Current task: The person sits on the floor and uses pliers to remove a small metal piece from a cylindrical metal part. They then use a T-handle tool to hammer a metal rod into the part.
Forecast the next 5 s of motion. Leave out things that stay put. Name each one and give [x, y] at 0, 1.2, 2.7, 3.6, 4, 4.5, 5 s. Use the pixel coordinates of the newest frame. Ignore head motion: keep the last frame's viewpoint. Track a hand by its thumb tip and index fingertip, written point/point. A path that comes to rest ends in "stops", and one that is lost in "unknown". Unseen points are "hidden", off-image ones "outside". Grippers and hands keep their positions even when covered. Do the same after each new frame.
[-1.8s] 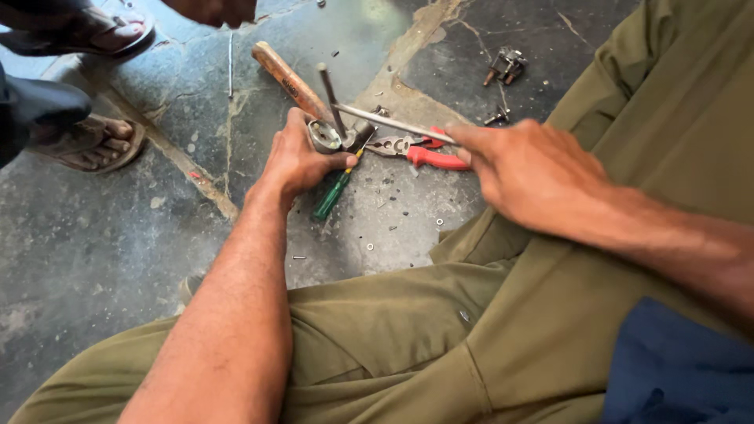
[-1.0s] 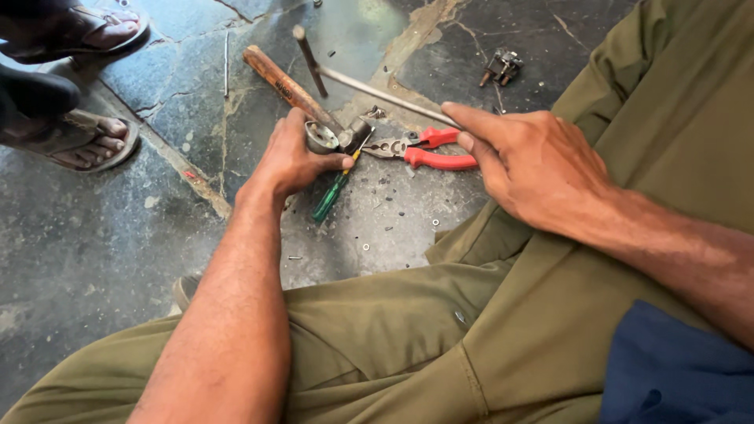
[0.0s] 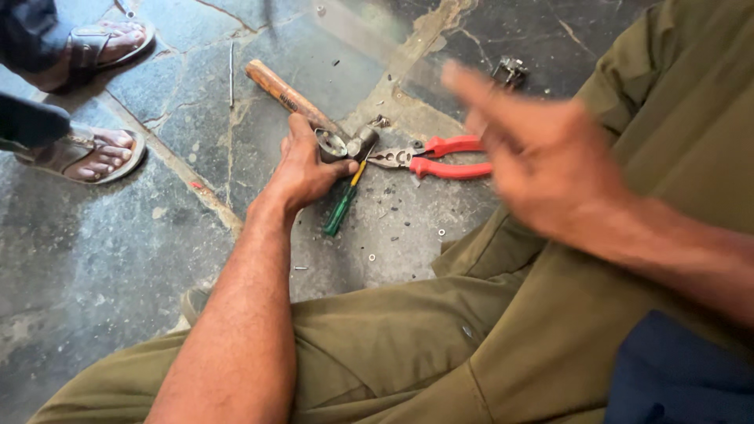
metal T-handle wrench: [383, 49] [373, 74] [375, 89] [403, 132] [451, 41] [409, 87] [441, 34]
cylindrical metal part: [330, 145] [331, 143] [339, 148] [343, 143] [346, 147] [355, 147] [358, 147]
left hand: [353, 167]/[307, 126] [353, 162]/[314, 121] [359, 166]/[325, 124] [365, 165]/[330, 119] [368, 171]/[331, 123] [376, 171]/[348, 128] [380, 171]/[349, 125]
right hand: [481, 131]/[454, 85] [481, 135]/[450, 90] [482, 137]/[449, 98] [492, 167]/[464, 132] [489, 111]/[456, 64] [518, 145]/[495, 108] [520, 118]/[491, 73]

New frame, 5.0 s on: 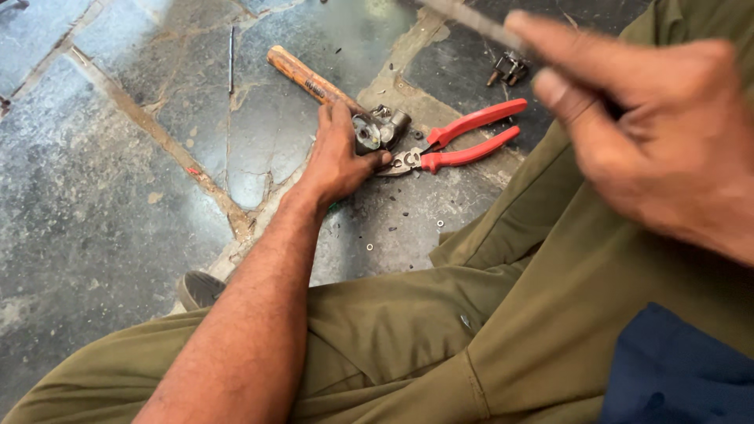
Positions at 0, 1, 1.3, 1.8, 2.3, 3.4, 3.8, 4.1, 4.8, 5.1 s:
metal T-handle wrench: [462, 14] [448, 93] [445, 114] [436, 64] [413, 29] [384, 36] [383, 35] [384, 34] [359, 121] [339, 96]
cylindrical metal part: [365, 134] [370, 126] [373, 122] [369, 125] [346, 122] [286, 171] [296, 166] [296, 145] stops
wooden-handled hammer: [323, 90] [323, 90] [323, 90] [323, 90] [323, 90] [301, 111] [318, 82] stops
left hand: [386, 159]/[357, 111] [389, 150]/[361, 109] [392, 145]/[375, 102] [389, 149]/[376, 107] [366, 136]/[354, 108] [313, 168]/[294, 185] [324, 166]/[297, 184] [326, 146]/[290, 159] [322, 174]/[293, 136] [317, 170]/[297, 134]
right hand: [538, 104]/[511, 57] [546, 149]/[525, 113] [534, 148]/[515, 114] [536, 117]/[509, 72] [455, 87]/[450, 78] [411, 88]/[408, 84] [409, 89]/[405, 86] [415, 93]/[413, 90] [438, 152]/[424, 129] [444, 152]/[416, 117]

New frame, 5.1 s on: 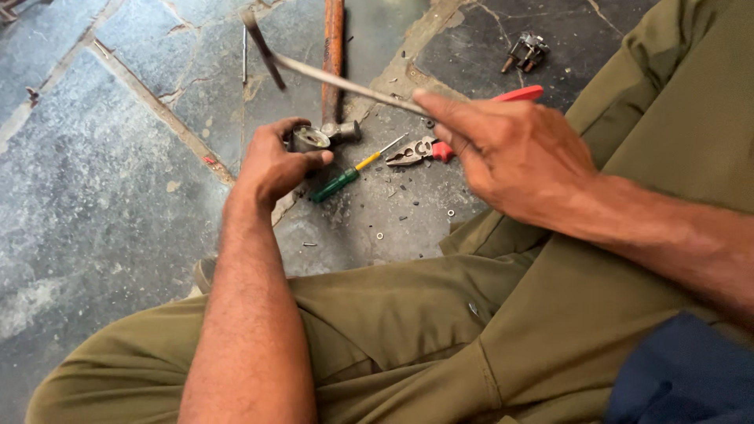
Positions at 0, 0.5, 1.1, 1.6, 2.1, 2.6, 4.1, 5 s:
metal T-handle wrench: [348, 85] [377, 121] [372, 113] [351, 67] [365, 43] [383, 91] [388, 81] [391, 84]
cylindrical metal part: [309, 141] [310, 138] [307, 128] [312, 132] [311, 132] [307, 125] [329, 103] [328, 106]
left hand: [328, 161]/[309, 125] [329, 159]/[310, 139] [326, 147]/[303, 111] [327, 148]/[304, 111] [325, 150]/[303, 113] [325, 141]/[303, 117] [345, 127]/[316, 87] [345, 123]/[316, 84]
right hand: [454, 141]/[426, 105] [453, 151]/[431, 125] [456, 143]/[431, 115] [452, 128]/[430, 88] [452, 129]/[430, 85] [467, 133]/[445, 102] [464, 118]/[446, 86] [478, 128]/[451, 96]

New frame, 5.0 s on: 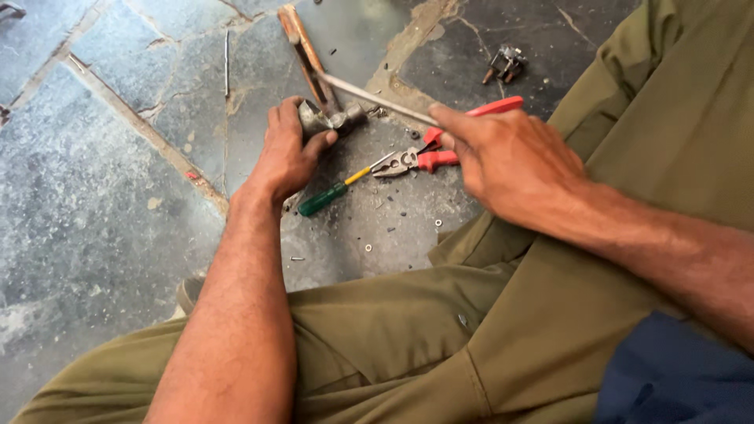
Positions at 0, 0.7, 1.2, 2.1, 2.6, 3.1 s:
metal T-handle wrench: [377, 100] [383, 92] [374, 45] [412, 79] [429, 59] [453, 31]
cylindrical metal part: [313, 119] [318, 117] [316, 117] [333, 121] [333, 124] [342, 122]
left hand: [330, 137]/[300, 98] [338, 134]/[309, 103] [337, 136]/[311, 105] [351, 144]/[327, 104] [351, 147]/[330, 106] [357, 148]/[338, 106]
right hand: [464, 143]/[437, 111] [461, 124]/[441, 90] [451, 101]/[431, 61] [496, 131]/[475, 97] [485, 129]/[462, 85] [511, 92]/[494, 46]

